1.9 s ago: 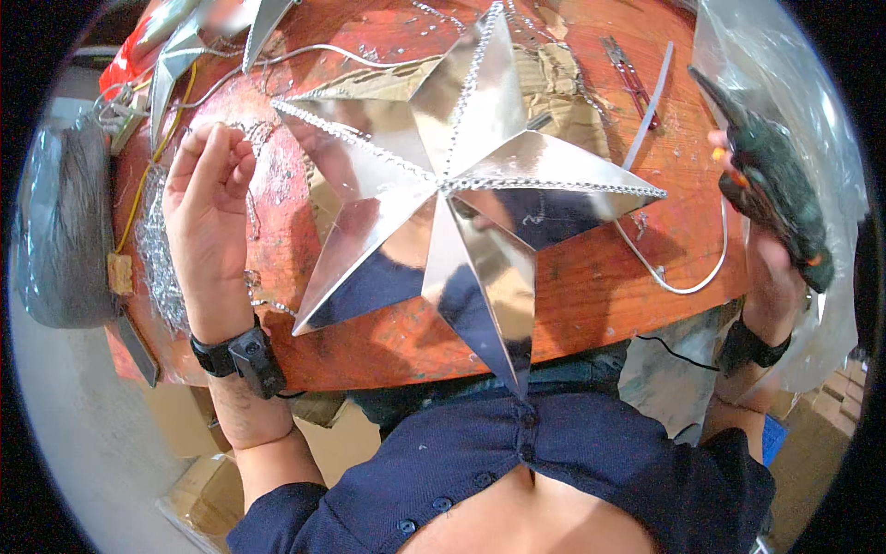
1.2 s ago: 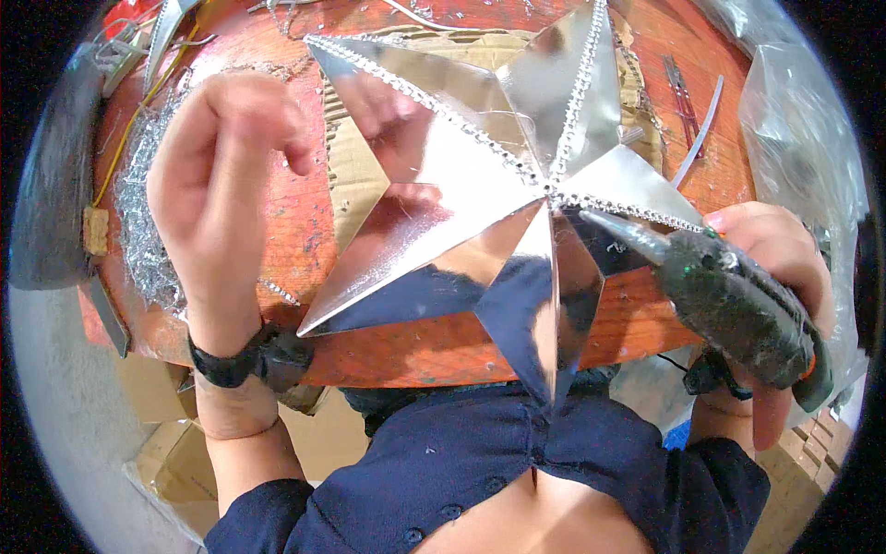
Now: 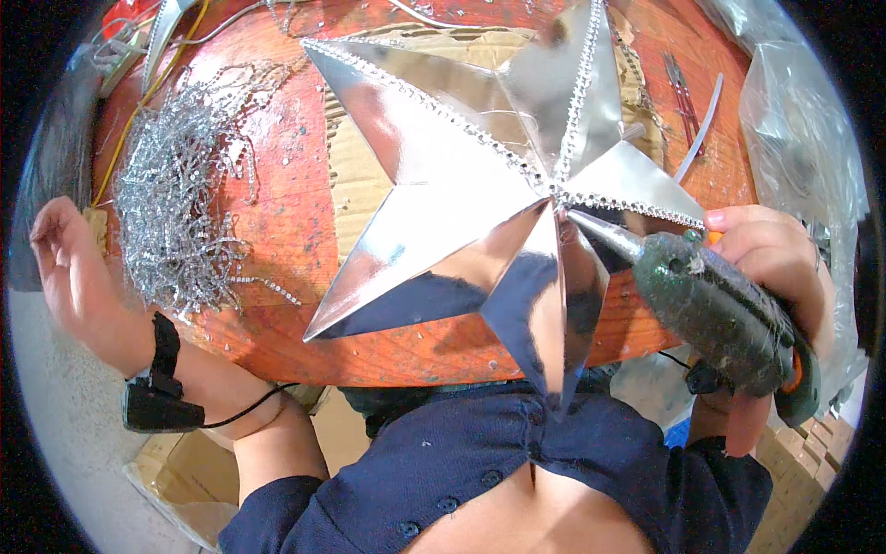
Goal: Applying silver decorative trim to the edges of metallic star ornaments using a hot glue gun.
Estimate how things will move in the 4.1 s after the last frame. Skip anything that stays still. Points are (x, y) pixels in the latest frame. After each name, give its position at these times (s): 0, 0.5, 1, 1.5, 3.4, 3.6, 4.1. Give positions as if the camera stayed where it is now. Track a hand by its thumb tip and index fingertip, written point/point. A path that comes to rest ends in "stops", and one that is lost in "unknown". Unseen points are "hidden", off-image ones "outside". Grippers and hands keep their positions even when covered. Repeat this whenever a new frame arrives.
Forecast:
green hot glue gun: (717, 307) (709, 302) (706, 294) (703, 335) (663, 437) (691, 445) (717, 223)
left hand: (45, 221)/(49, 222) (65, 170)/(70, 173) (72, 149)/(79, 143) (88, 135)/(95, 126) unknown
right hand: (705, 470)/(735, 270) (704, 422)/(733, 273) (709, 344)/(730, 265) (686, 403)/(723, 289) (663, 498)/(700, 387) (686, 499)/(724, 393) (732, 254)/(740, 210)

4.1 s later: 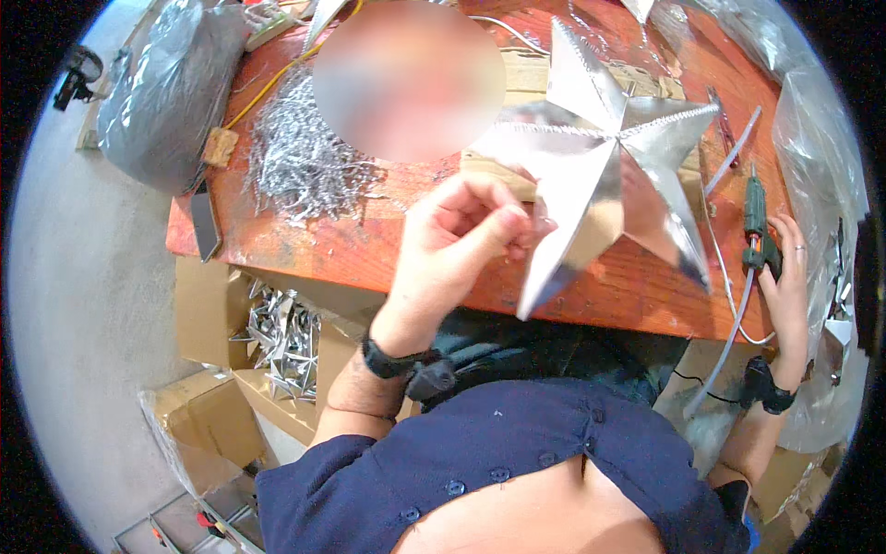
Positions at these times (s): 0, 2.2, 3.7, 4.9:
silver star with beaded trim: (617, 138) (748, 175) (748, 175) (667, 132)
silver beaded trim strip: hidden hidden (669, 254) (640, 236)

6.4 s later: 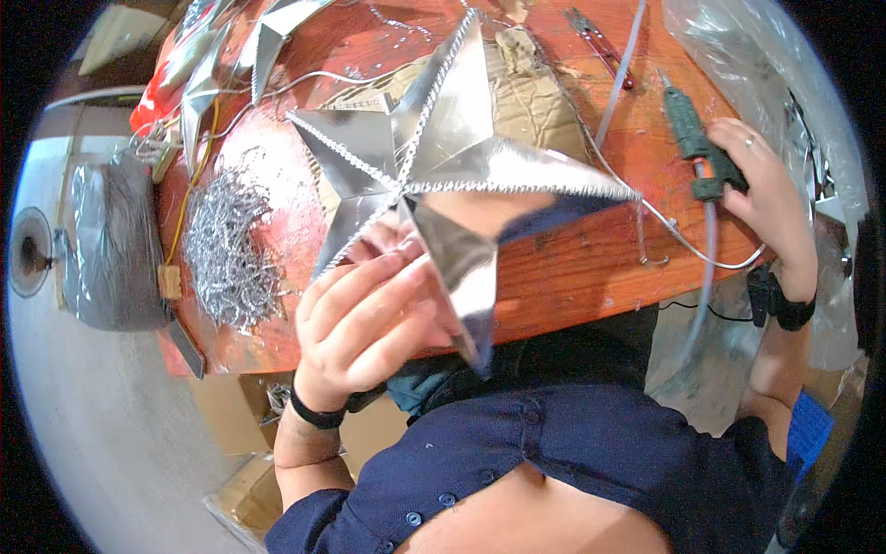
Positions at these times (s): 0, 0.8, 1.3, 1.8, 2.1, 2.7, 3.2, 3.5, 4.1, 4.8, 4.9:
silver star with beaded trim: (403, 191) (419, 182) (419, 182) (419, 182) (419, 182) (419, 182) (419, 182) (419, 182) (433, 186) (425, 208) (425, 208)
green hot glue gun: (695, 145) (560, 208) (548, 201) (607, 264) (598, 273) (626, 352) (610, 374) (599, 390) (731, 165) (698, 160) (698, 160)
silver beaded trim strip: (519, 187) (390, 255) (390, 255) (390, 255) (390, 255) (390, 255) (390, 255) (390, 255) (439, 275) (440, 302) (440, 302)
left hand: (436, 323)/(426, 311) (228, 269)/(226, 277) (231, 274)/(225, 280) (229, 271)/(225, 276) (229, 269)/(228, 273) (234, 266)/(230, 271) (233, 266)/(231, 267) (232, 263)/(230, 265) (407, 355)/(391, 328) (198, 241)/(179, 235) (162, 244)/(147, 237)
right hand: (731, 174)/(717, 133) (612, 317)/(623, 170) (587, 259)/(619, 170) (638, 261)/(660, 218) (643, 278)/(655, 232) (687, 451)/(669, 294) (664, 466)/(669, 318) (644, 473)/(669, 330) (739, 190)/(745, 154) (785, 184)/(778, 143) (791, 184)/(784, 143)

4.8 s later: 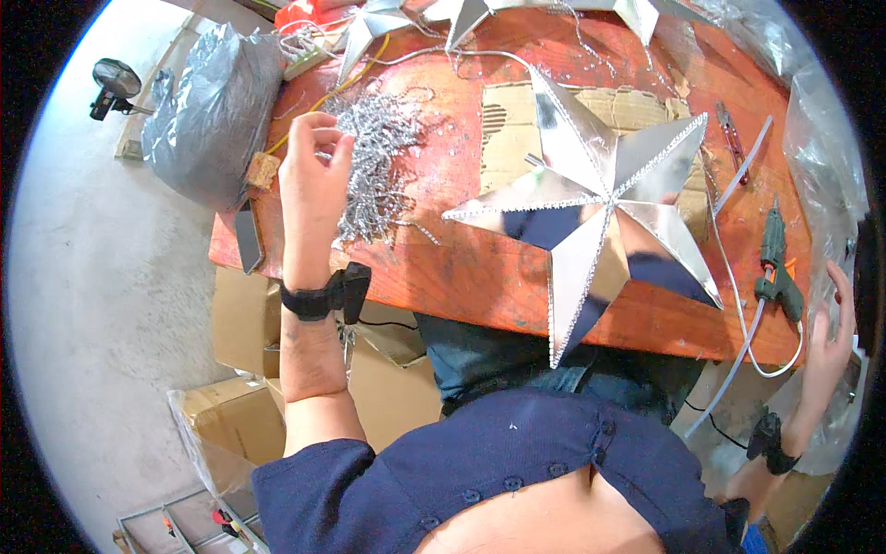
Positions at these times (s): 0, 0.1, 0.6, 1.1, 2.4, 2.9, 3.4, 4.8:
silver star with beaded trim: (612, 201) (612, 201) (612, 201) (612, 201) (612, 201) (612, 201) (612, 201) (594, 196)
silver beaded trim strip: hidden hidden hidden hidden (680, 310) (669, 267) (654, 270) (656, 265)
left hand: (348, 136)/(330, 122) (314, 118)/(298, 105) (390, 154)/(379, 155) (119, 51)/(130, 51) (599, 296)/(603, 269) (600, 223)/(610, 164) (591, 200)/(580, 157) (590, 282)/(578, 206)
right hand: (828, 305)/(833, 270) (833, 306)/(837, 271) (835, 300)/(836, 268) (843, 279)/(836, 250) (734, 335)/(747, 336) (715, 354)/(729, 346) (725, 339)/(736, 327) (720, 327)/(727, 337)

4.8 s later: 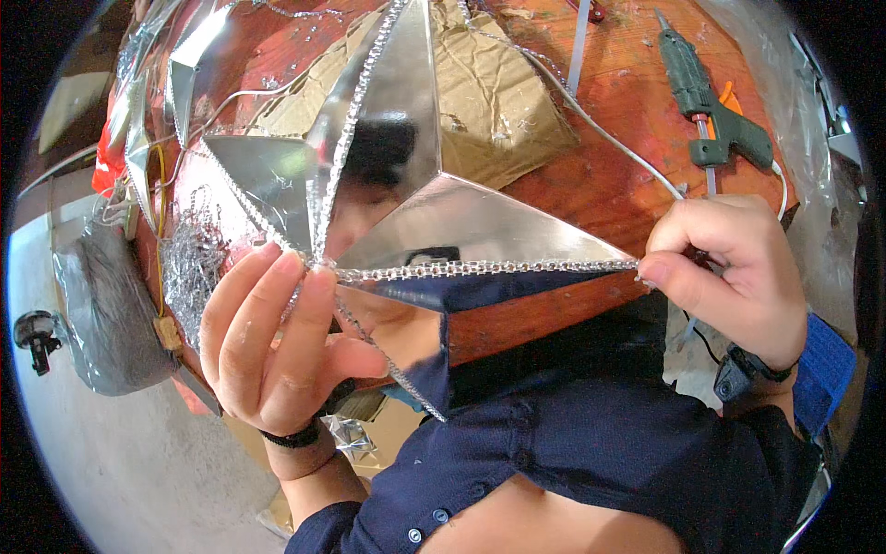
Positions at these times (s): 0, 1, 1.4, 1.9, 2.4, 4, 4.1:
silver star with beaded trim: (321, 263) (318, 267) (318, 269) (331, 255) (402, 210) outside outside
silver beaded trim strip: (388, 363) (388, 363) (388, 363) (388, 363) (405, 358) hidden hidden
silver beaded trim strip: (485, 267) (487, 271) (488, 273) (497, 259) (516, 226) hidden hidden
left hand: (394, 359)/(323, 278) (389, 361)/(315, 280) (390, 362)/(316, 279) (389, 373)/(308, 266) unknown
right hand: (652, 272)/(672, 277) (651, 276)/(672, 273) (652, 280)/(670, 279) (673, 274)/(664, 236) (463, 99)/(395, 73) outside/(654, 6) (690, 56)/(705, 75)

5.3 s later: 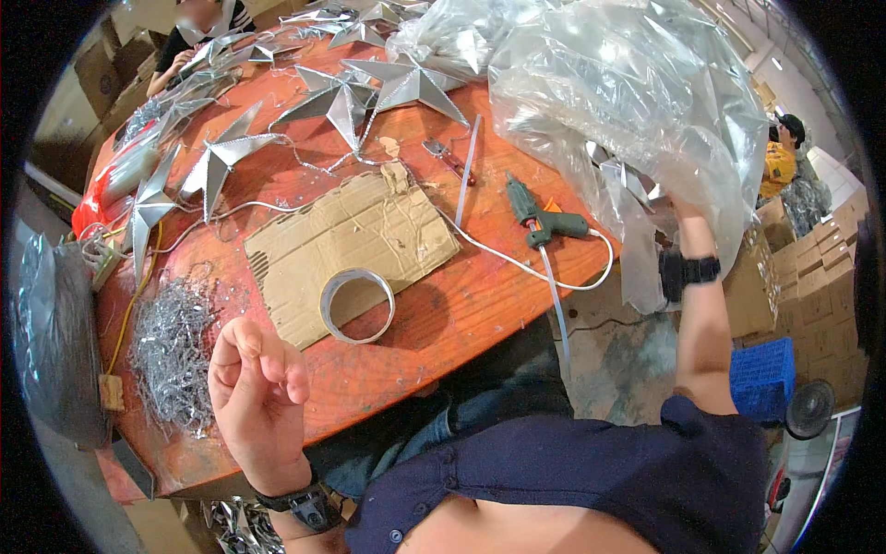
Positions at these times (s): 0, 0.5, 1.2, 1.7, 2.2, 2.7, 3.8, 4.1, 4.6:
green hot glue gun: (534, 216) (533, 214) (530, 212) (548, 156) (480, 298) (481, 297) (482, 374) (499, 404) (474, 415)
plain silver star: (626, 177) (545, 215) (353, 299) stops
left hand: (246, 343)/(250, 345) (227, 334)/(241, 368) (189, 301)/(197, 292) (218, 286)/(207, 280) (211, 296)/(220, 295) (196, 304)/(218, 307) (213, 300)/(233, 302) (210, 300)/(228, 300) (232, 279)/(248, 293)
right hand: (666, 159)/(669, 154) (649, 283)/(632, 233) (575, 216)/(552, 185) (554, 197)/(543, 163) (528, 383)/(480, 284) (521, 382)/(489, 278) (507, 425)/(488, 321) (529, 431)/(502, 351) (498, 460)/(480, 369)

